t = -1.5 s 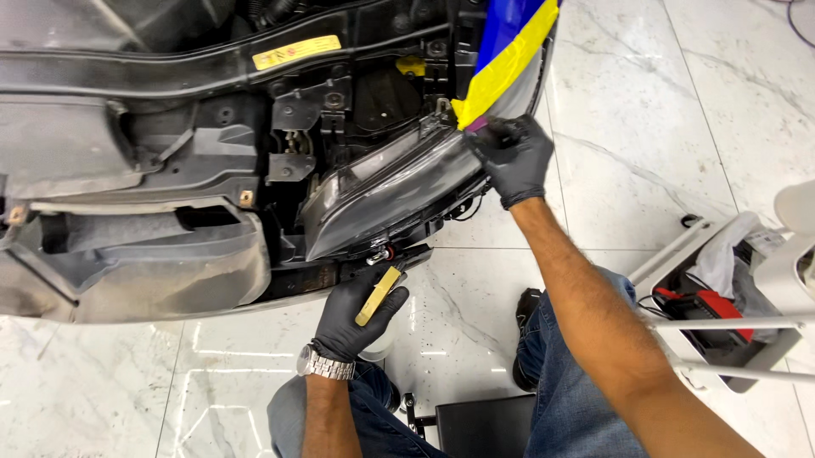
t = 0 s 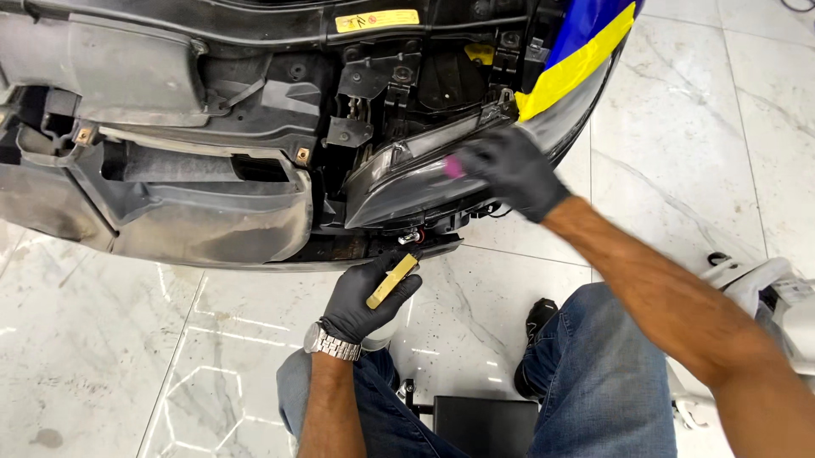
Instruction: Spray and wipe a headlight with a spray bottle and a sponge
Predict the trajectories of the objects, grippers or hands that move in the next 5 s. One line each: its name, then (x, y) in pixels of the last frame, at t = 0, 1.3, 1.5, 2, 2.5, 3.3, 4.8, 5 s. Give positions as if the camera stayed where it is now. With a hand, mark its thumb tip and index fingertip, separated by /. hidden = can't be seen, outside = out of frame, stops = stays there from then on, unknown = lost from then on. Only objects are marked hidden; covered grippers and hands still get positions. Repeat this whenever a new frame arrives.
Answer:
white spray bottle with yellow trigger head: (388, 286) (392, 290) (392, 290) (388, 291) (400, 285) (403, 292) stops
small pink and black sponge: (456, 165) (476, 156) (509, 140) (442, 175) (463, 165) (379, 199) (421, 178) (403, 187)
left hand: (419, 279)/(407, 256) (421, 282)/(411, 260) (419, 283)/(410, 263) (418, 286)/(407, 265) (430, 283)/(420, 263) (432, 288)/(422, 268) (433, 294)/(427, 271) (434, 293)/(430, 269)
right hand: (472, 164)/(461, 153) (487, 159)/(481, 149) (515, 145)/(504, 133) (460, 180)/(442, 170) (477, 171)/(467, 158) (399, 200)/(386, 189) (420, 189)/(421, 180) (408, 196)/(409, 191)

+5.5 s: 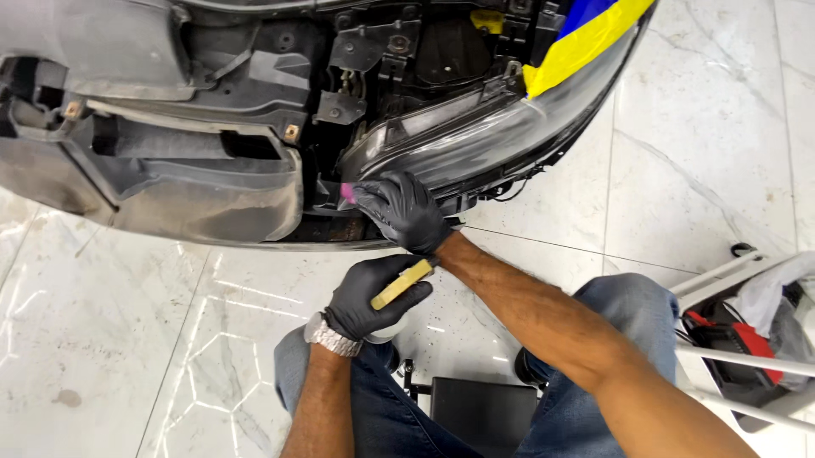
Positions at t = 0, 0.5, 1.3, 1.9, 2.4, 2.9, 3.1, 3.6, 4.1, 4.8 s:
white spray bottle with yellow trigger head: (396, 289) (397, 285) (398, 287) (397, 285) (399, 286) (396, 289) (393, 288) (397, 289) (386, 292) (376, 299)
small pink and black sponge: (350, 192) (439, 175) (387, 179) (395, 168) (390, 177) (476, 135) (378, 180) (468, 144) (548, 129) (531, 144)
left hand: (429, 284)/(424, 260) (431, 281)/(429, 259) (434, 280)/(432, 257) (434, 279)/(433, 256) (433, 283)/(431, 259) (431, 282)/(430, 259) (431, 283)/(430, 260) (431, 282)/(433, 261) (421, 288)/(422, 264) (413, 292)/(415, 268)
right hand: (364, 202)/(357, 193) (438, 181)/(444, 174) (394, 193)/(403, 183) (404, 181)/(411, 169) (391, 187)/(396, 183) (462, 154)/(484, 151) (393, 189)/(394, 181) (464, 159)/(478, 162) (526, 142)/(544, 153) (499, 160)/(525, 165)

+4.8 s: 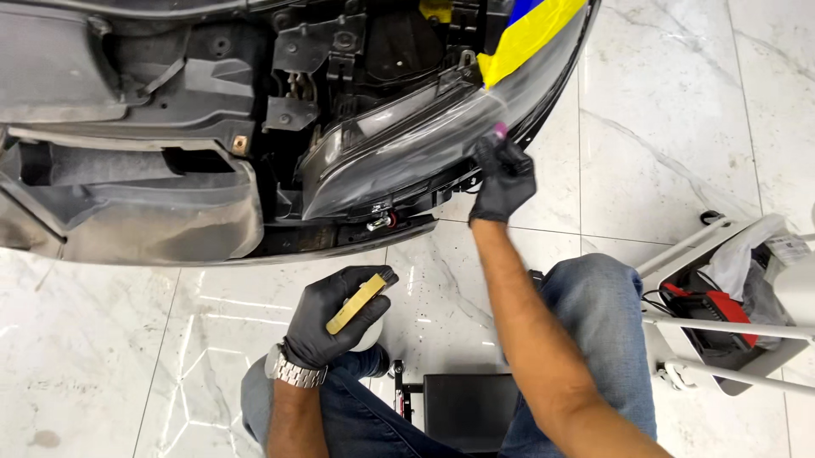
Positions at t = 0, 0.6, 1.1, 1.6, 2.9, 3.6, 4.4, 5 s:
white spray bottle with yellow trigger head: (353, 308) (357, 279) (349, 262) (340, 286) (359, 238) (346, 229) (339, 254) (341, 250)
small pink and black sponge: (499, 132) (480, 143) (495, 139) (458, 153) (446, 164) (480, 135) (477, 115) (471, 121)
left hand: (390, 297)/(390, 272) (388, 260)/(379, 238) (385, 253)/(383, 228) (376, 283)/(384, 260) (394, 229)/(382, 218) (384, 224)/(372, 225) (377, 249)/(375, 242) (379, 244)/(376, 235)
right hand: (469, 152)/(495, 154) (457, 159)/(486, 162) (490, 163)/(498, 157) (451, 151)/(472, 154) (429, 168)/(450, 174) (459, 140)/(479, 142) (469, 130)/(486, 132) (460, 139)/(477, 141)

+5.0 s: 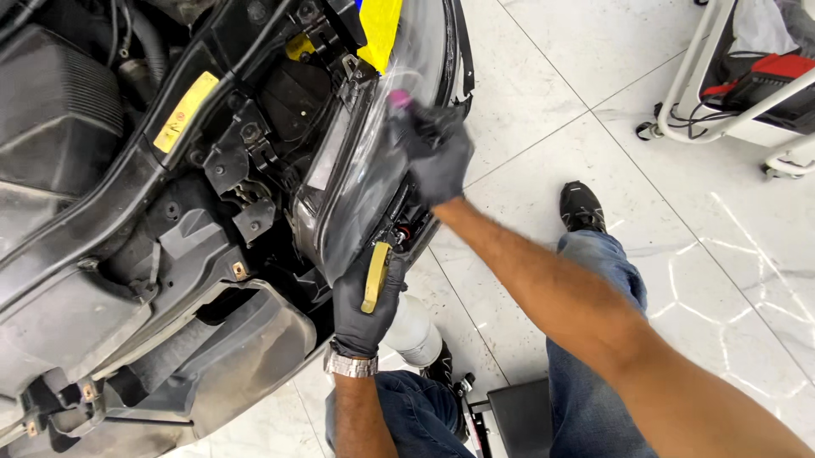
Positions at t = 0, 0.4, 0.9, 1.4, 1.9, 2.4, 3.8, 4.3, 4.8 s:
white spray bottle with yellow trigger head: (374, 285) (381, 283) (380, 280) (381, 269) (385, 261) (395, 264) (395, 259) (396, 256) (404, 261)
small pink and black sponge: (400, 99) (437, 79) (430, 69) (418, 55) (417, 64) (442, 67) (443, 55) (426, 85) (438, 65)
left hand: (400, 258)/(395, 252) (406, 258)/(401, 264) (405, 256)/(401, 264) (406, 246)/(404, 229) (411, 236)/(406, 224) (423, 240)/(405, 228) (425, 241)/(414, 229) (431, 236)/(418, 221) (433, 242)/(417, 225)
right hand: (403, 121)/(419, 110) (428, 99)/(438, 97) (440, 92)/(447, 85) (422, 78)/(437, 65) (428, 77)/(437, 68) (423, 83)/(439, 81) (429, 77)/(445, 66) (423, 80)/(441, 77) (423, 77)/(443, 73)

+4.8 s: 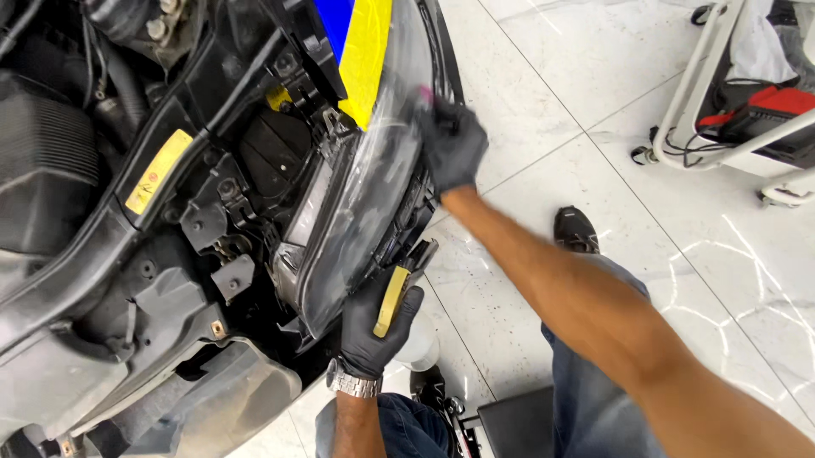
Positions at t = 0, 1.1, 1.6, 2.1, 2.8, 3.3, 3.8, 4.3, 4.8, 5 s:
white spray bottle with yellow trigger head: (388, 307) (394, 277) (402, 272) (408, 276) (413, 279) (407, 276) (410, 274) (419, 270) (410, 274) (409, 280)
small pink and black sponge: (425, 97) (407, 76) (435, 24) (407, 31) (413, 24) (417, 19) (419, 45) (425, 16) (418, 86) (427, 70)
left hand: (418, 287)/(403, 267) (423, 260)/(424, 238) (429, 253)/(421, 231) (436, 256)/(428, 233) (441, 257)/(431, 231) (434, 253)/(424, 231) (436, 252)/(425, 231) (444, 247)/(434, 225) (434, 251)/(431, 229) (432, 254)/(430, 228)
right hand: (410, 109)/(431, 104) (412, 97)/(429, 83) (429, 42)/(443, 34) (412, 52)/(427, 37) (413, 5)/outside (416, 36)/(431, 22) (429, 61)/(439, 48) (425, 46)/(440, 29) (425, 103)/(437, 87) (432, 85)/(440, 75)

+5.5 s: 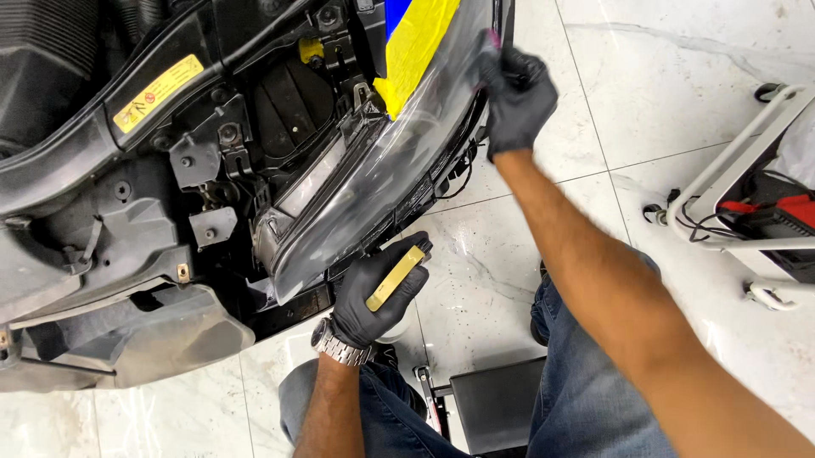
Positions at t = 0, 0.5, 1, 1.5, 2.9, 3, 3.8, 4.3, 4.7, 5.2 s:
white spray bottle with yellow trigger head: (391, 282) (375, 291) (371, 293) (378, 283) (334, 282) (335, 284) (354, 283) stops
small pink and black sponge: (492, 41) (468, 79) (449, 97) (447, 92) (451, 96) (447, 106) (422, 113) (484, 48) (454, 80) (483, 6)
left hand: (423, 269)/(424, 241) (406, 273)/(411, 247) (402, 275)/(405, 251) (407, 263)/(388, 216) (356, 252)/(356, 254) (355, 254)/(360, 259) (378, 263)/(388, 255) (386, 263)/(388, 260) (393, 260)/(390, 254) (384, 263)/(385, 262)
right hand: (473, 64)/(494, 76) (449, 105)/(476, 102) (424, 134)/(464, 102) (437, 119)/(463, 102) (435, 127)/(452, 128) (438, 133)/(455, 137) (429, 136)/(441, 128) (507, 84)/(500, 80) (502, 96)/(491, 97) (508, 42)/(502, 50)

